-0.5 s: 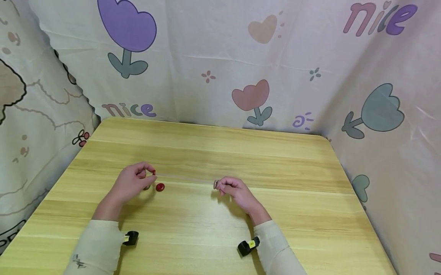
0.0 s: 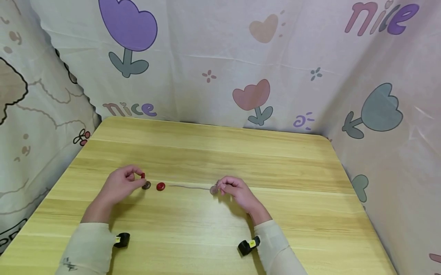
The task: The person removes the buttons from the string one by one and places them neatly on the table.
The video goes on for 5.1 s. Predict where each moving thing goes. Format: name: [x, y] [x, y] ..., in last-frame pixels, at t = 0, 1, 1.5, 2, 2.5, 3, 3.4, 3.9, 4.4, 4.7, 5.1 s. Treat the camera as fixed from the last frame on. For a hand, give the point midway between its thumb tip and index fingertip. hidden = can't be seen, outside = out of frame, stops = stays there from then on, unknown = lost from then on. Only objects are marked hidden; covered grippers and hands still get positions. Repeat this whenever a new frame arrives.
red button: [143, 176] [134, 183] stops
thin white string: [192, 186] [192, 187] [192, 186] [193, 187] [192, 187] [193, 187] [197, 188] [206, 190] [209, 190] stops
left hand: [137, 179] [129, 186] [128, 185] [128, 182] [138, 176] [166, 176] [187, 181] [197, 185] [202, 189] stops

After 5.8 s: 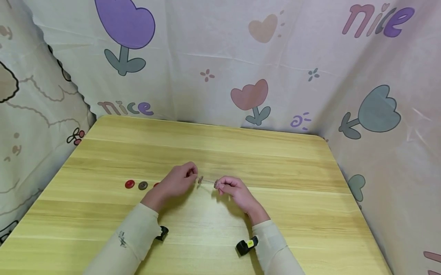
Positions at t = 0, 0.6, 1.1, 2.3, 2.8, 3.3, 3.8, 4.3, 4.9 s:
pale pink button: [200, 182] [195, 182] [191, 181] [171, 173] [164, 171] [159, 169] [151, 168] [145, 169] [146, 182]
thin white string: [206, 182] [203, 184] [202, 183] [193, 179] [190, 178] [188, 177] [186, 176] [193, 187] [193, 187]
left hand: [192, 177] [192, 185] [188, 184] [167, 176] [160, 173] [154, 172] [146, 170] [140, 171] [141, 185]

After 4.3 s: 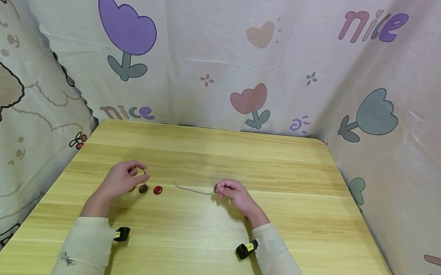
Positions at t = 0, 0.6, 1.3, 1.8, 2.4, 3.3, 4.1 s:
pale pink button: [145, 172] [146, 185] [148, 198] [152, 201] [155, 203] hidden hidden
left hand: [140, 173] [142, 187] [145, 202] [147, 207] [150, 207] [156, 200] [190, 190]

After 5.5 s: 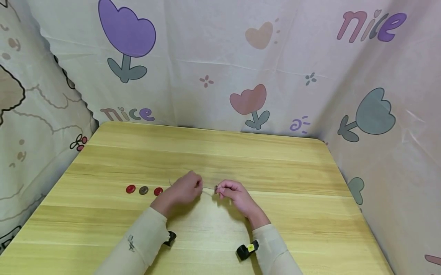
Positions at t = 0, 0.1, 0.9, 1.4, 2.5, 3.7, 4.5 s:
pale pink button: [216, 189] [216, 189] [211, 185] [211, 184] [204, 185] [172, 180] [154, 177]
thin white string: [206, 189] [206, 189] [207, 184] [207, 182] [209, 187] [195, 184] [187, 183]
left hand: [195, 191] [195, 190] [200, 185] [199, 185] [199, 189] [168, 183] [150, 179]

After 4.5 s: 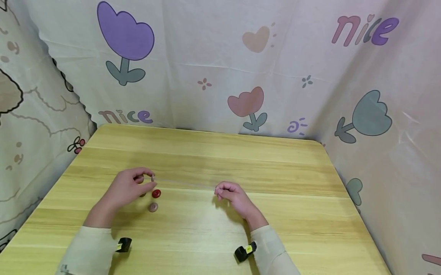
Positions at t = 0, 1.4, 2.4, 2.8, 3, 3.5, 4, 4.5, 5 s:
pale pink button: [152, 179] [137, 200] [139, 206] stops
thin white string: [185, 185] [191, 194] [190, 194] [191, 193] [191, 193] [190, 193] [191, 193] [191, 194] [199, 195]
left hand: [148, 181] [133, 201] [134, 210] [134, 210] [133, 210] [134, 204] [158, 186] [181, 179] [199, 184]

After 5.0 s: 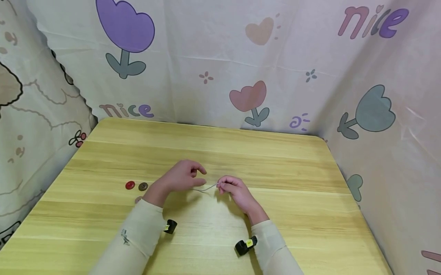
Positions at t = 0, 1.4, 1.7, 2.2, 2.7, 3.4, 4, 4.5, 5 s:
thin white string: [200, 190] [211, 180] [209, 179] [209, 179] [210, 180] [210, 180] [212, 181] hidden hidden
left hand: [201, 180] [201, 180] [200, 179] [201, 179] [201, 179] [201, 178] [204, 182] [211, 187] [213, 187]

